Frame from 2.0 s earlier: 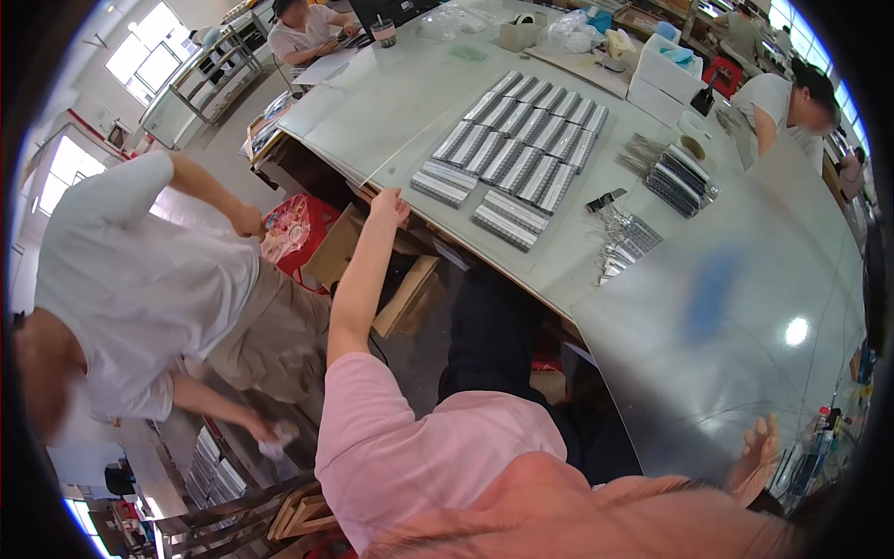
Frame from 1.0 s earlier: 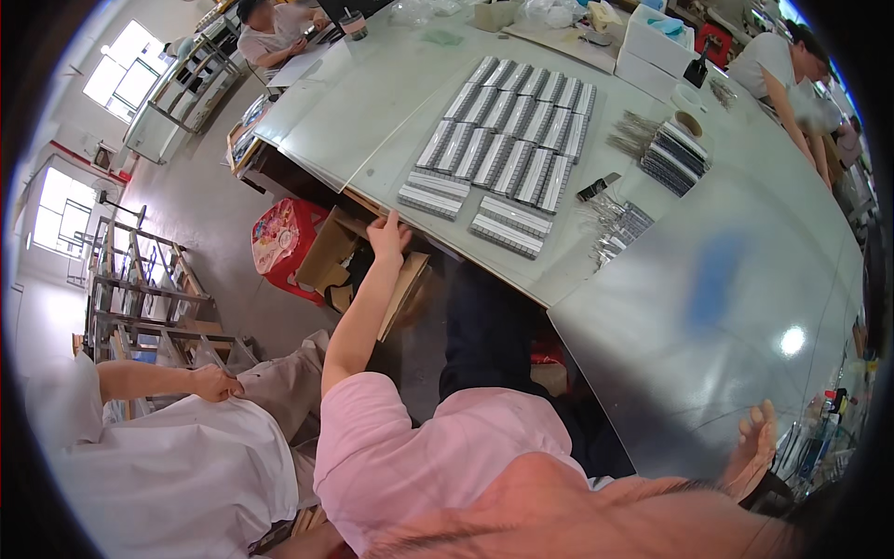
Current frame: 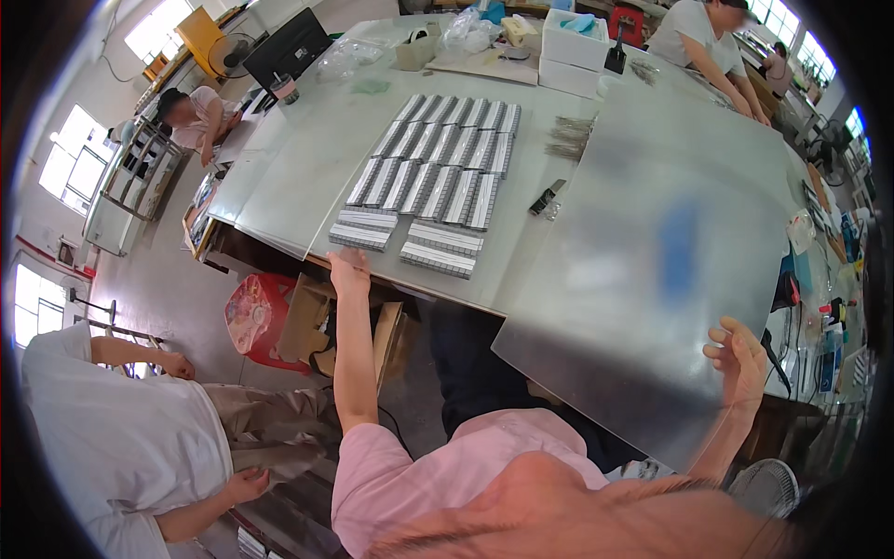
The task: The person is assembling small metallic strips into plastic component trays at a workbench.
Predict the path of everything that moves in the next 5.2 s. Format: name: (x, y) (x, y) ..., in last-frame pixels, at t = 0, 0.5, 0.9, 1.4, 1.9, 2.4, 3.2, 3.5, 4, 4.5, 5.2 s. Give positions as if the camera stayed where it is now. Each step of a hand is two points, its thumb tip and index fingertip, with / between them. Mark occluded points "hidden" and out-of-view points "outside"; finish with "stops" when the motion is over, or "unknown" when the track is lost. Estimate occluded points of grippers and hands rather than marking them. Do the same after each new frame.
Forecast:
large translucent plastic sheet: (654, 277) (639, 279) (636, 278) (634, 253) (628, 248) (621, 255) (581, 241) (574, 230) (562, 221) (556, 220) (550, 217)
clear tray with rows of metallic strips: (433, 175) (429, 170) (431, 168) (418, 178) (410, 175) (401, 179) (393, 169) (401, 169) (401, 175) (415, 173) (410, 171)
left hand: (326, 251)/(346, 241) (323, 237)/(345, 221) (319, 235)/(343, 220) (314, 252)/(335, 237) (310, 258)/(327, 245) (307, 257)/(323, 244) (317, 248)/(321, 256) (319, 248)/(314, 260) (320, 253)/(319, 266) (433, 292)/(393, 289) (437, 293)/(403, 289)
right hand: (739, 330)/(724, 319) (721, 336)/(707, 326) (719, 328)/(706, 319) (715, 284)/(700, 280) (700, 268)/(684, 265) (690, 274)/(674, 272) (648, 267)/(633, 263) (633, 255)/(621, 254) (618, 251)/(616, 248) (610, 245)/(611, 241) (600, 237)/(600, 233)

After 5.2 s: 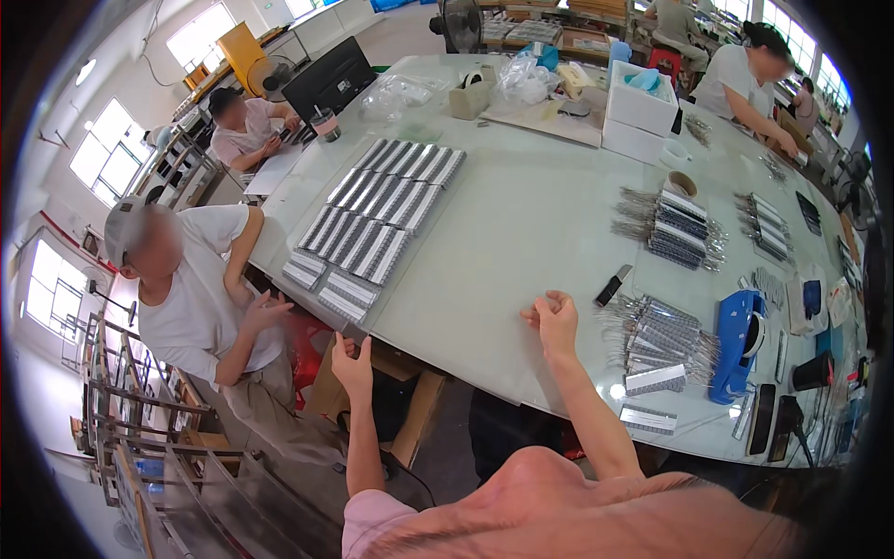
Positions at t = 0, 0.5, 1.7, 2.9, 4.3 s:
large translucent plastic sheet: (483, 273) (485, 264) (499, 212) (477, 273) (467, 284)
clear tray with rows of metallic strips: (374, 219) (373, 214) (373, 214) (373, 214) (359, 206)
left hand: (366, 339)/(338, 330) (354, 300)/(336, 284) (411, 146)/(415, 143) (417, 242)/(406, 236) (365, 317)/(319, 317)
right hand: (540, 298)/(546, 293) (538, 299)/(544, 296) (539, 317)/(545, 316) (537, 296)/(542, 293) (544, 295)/(547, 308)

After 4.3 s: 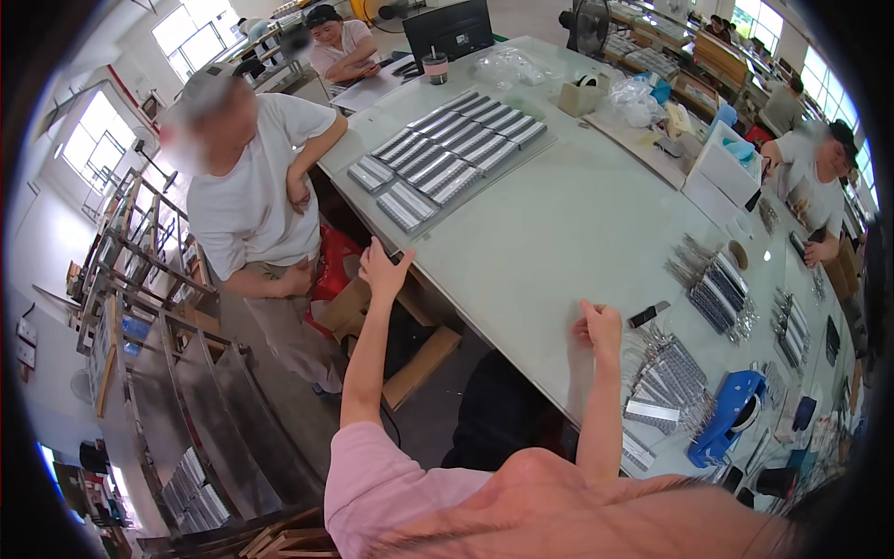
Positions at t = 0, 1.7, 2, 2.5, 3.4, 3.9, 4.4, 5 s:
large translucent plastic sheet: (524, 259) (553, 251) (552, 249) (549, 260) stops
flat white and silver strip: (636, 450) (636, 450) (636, 450) (636, 450) (636, 450) (629, 450) (624, 479) (542, 311)
left hand: (411, 253)/(367, 238) (512, 302)/(508, 270) (535, 321)/(533, 288) (537, 323)/(535, 291) (546, 466)/(549, 459) (608, 489)/(632, 470) (613, 465)/(624, 462) (532, 310)/(544, 304)
right hand: (583, 298)/(580, 312) (578, 294)/(587, 316) (578, 295)/(587, 317) (551, 415)/(562, 422) (553, 483)/(557, 481) (545, 481)/(550, 476) (542, 482)/(544, 481) (535, 486)/(539, 482)

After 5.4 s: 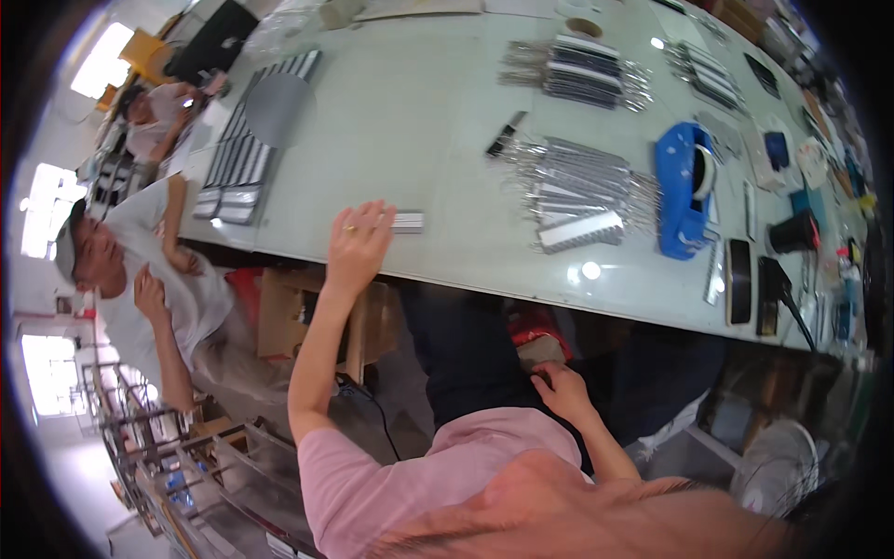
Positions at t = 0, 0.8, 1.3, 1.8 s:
left hand: (388, 228)/(393, 210) (375, 509)/(369, 498) (600, 318)/(605, 307) (578, 233)/(579, 200)
right hand: (535, 378)/(536, 370) (531, 376)/(534, 367) (570, 405)/(566, 391) (716, 307)/(715, 289)

